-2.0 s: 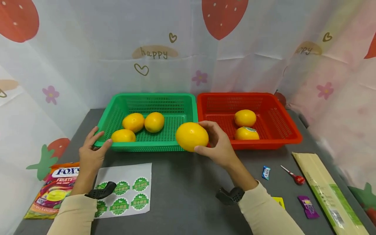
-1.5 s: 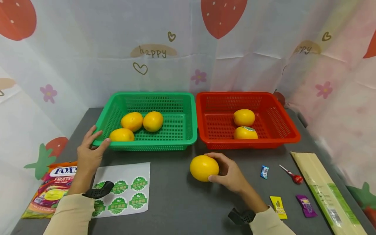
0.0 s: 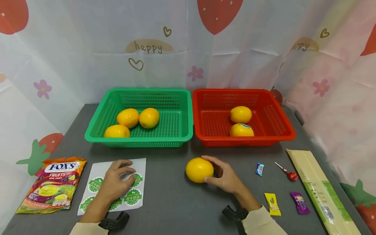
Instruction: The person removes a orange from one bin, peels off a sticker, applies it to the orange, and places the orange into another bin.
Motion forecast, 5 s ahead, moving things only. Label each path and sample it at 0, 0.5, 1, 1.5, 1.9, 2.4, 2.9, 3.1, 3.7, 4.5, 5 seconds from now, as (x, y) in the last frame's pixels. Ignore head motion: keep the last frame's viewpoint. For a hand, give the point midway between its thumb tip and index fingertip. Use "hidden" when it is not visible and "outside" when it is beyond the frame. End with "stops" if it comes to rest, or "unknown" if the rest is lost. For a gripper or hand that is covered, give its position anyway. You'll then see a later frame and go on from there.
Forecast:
round green sticker: (136, 180) (134, 176) (150, 170) (193, 169) (201, 169) (202, 168) (202, 167) (204, 165) (200, 165) stops
left hand: (136, 170) (135, 165) (150, 160) (192, 158) (200, 158) (200, 157) (201, 158) (200, 161) stops
right hand: (201, 164) (200, 165) (200, 164) (199, 165) (199, 165) (201, 158) (197, 160) (199, 158) (200, 155) (202, 156) (266, 120)

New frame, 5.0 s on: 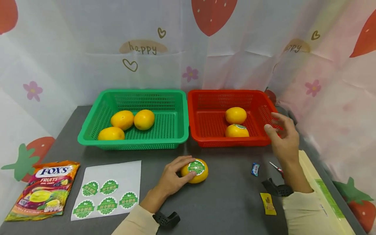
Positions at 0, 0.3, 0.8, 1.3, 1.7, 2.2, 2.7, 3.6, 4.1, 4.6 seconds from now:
orange: (194, 171) (194, 170) (196, 167) (213, 128) (250, 119) (258, 125) (243, 112) stops
round green sticker: (196, 168) (195, 167) (197, 162) (214, 123) (250, 112) (246, 110) (241, 108) stops
left hand: (193, 164) (193, 164) (195, 163) (211, 126) (242, 116) (251, 123) (237, 116) (174, 113) (132, 120) (97, 129)
right hand: (261, 120) (270, 122) (265, 129) stops

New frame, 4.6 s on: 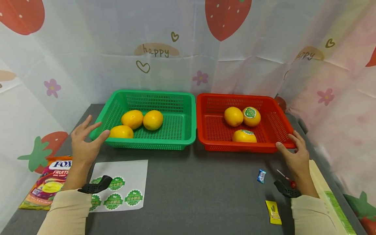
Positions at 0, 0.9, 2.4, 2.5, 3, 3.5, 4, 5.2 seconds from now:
orange: (153, 120) (153, 120) (152, 120) (152, 121) (153, 125) (148, 131) (147, 129) (199, 171)
right hand: (275, 136) (262, 112) (154, 113) (154, 114) (156, 121) (153, 122) (147, 126) (196, 166)

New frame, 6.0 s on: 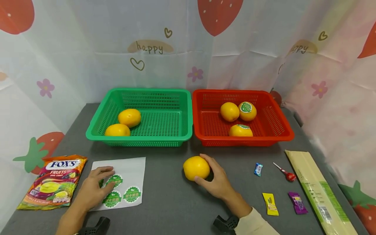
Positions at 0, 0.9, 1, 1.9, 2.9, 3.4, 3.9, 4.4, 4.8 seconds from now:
round green sticker: (115, 181) (134, 169) (149, 168) (196, 168) (199, 168) (197, 166) stops
left hand: (119, 173) (133, 160) (146, 158) (195, 158) (196, 155) (194, 161) (196, 162) stops
right hand: (195, 162) (194, 167) (193, 167) (193, 166) (196, 160) (198, 157) (199, 156) (222, 140) (267, 122)

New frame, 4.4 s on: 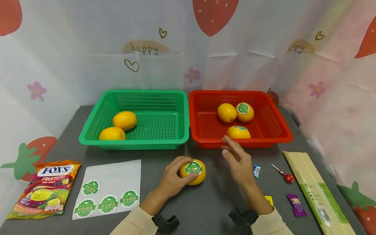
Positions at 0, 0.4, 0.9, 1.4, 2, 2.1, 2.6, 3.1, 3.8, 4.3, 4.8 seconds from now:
orange: (193, 172) (193, 172) (197, 169) (237, 128) (264, 129) (261, 133) (256, 127) stops
round green sticker: (194, 169) (194, 169) (198, 165) (238, 122) (268, 125) (267, 126) (265, 131) stops
left hand: (193, 165) (193, 168) (196, 164) (231, 125) (256, 123) (256, 124) (232, 111) (168, 111) (100, 130) stops
right hand: (219, 142) (265, 123) (269, 131) (269, 130) (270, 130) (271, 130) (270, 130) (270, 130) (270, 130) (269, 117) (188, 93)

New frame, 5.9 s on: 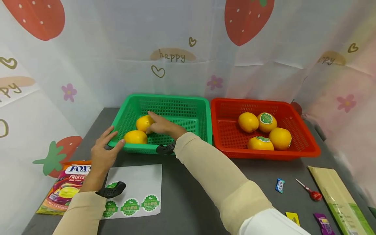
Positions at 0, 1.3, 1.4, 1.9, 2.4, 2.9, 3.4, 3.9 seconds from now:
orange: (146, 124) (162, 126) (168, 123) (212, 168) (214, 179) stops
left hand: (123, 135) (123, 134) (124, 134) (125, 134) (113, 140) (120, 175) (122, 177) (123, 180)
right hand: (149, 120) (161, 123) (168, 122) (209, 163) (210, 173) stops

